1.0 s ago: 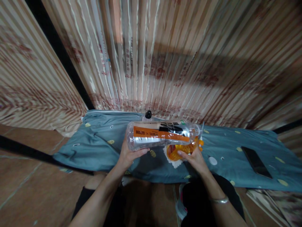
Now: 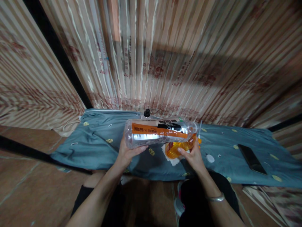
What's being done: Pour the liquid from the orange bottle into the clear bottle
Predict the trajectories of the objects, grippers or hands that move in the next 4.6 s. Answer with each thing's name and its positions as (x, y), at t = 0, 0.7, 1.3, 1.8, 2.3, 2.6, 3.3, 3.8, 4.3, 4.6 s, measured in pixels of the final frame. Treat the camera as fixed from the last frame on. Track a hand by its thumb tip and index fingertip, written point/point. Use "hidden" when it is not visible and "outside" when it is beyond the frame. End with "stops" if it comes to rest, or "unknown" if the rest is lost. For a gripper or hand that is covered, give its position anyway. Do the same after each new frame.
right hand: (177, 147)/(188, 132) (179, 146)/(196, 130) (179, 145)/(194, 130) (174, 145)/(184, 134) (175, 146)/(181, 136) (175, 146)/(181, 137) (174, 146)/(183, 131) (174, 146)/(181, 136) stops

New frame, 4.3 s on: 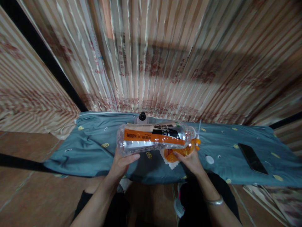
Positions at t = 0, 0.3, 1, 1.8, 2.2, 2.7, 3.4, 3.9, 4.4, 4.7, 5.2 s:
left hand: (140, 153)/(136, 136) (141, 155)/(136, 137) (141, 154)/(136, 141) (142, 155)/(136, 139) (142, 155)/(135, 141) (142, 155)/(136, 137) (143, 154)/(135, 135) (145, 155)/(139, 146) (144, 155)/(134, 132) (144, 155)/(135, 133) (144, 155)/(137, 139)

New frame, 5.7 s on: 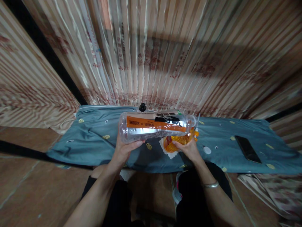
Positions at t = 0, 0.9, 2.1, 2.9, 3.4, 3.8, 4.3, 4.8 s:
left hand: (144, 141)/(136, 127) (144, 142)/(136, 129) (143, 141)/(136, 132) (143, 140)/(135, 128) (143, 140)/(136, 127) (143, 140)/(137, 131) (144, 137)/(138, 121) (142, 140)/(139, 128)

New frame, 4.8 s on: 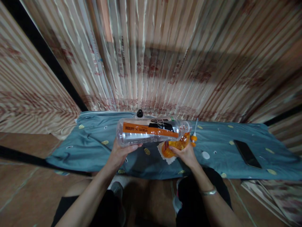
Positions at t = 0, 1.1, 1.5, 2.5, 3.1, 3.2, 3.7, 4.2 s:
left hand: (139, 146)/(136, 134) (140, 144)/(138, 143) (141, 143)/(139, 145) (140, 144)/(139, 137) (140, 144)/(136, 130) stops

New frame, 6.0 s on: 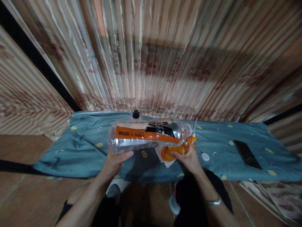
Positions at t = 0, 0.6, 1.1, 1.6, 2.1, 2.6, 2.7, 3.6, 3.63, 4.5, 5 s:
left hand: (134, 150)/(130, 138) (135, 149)/(131, 135) stops

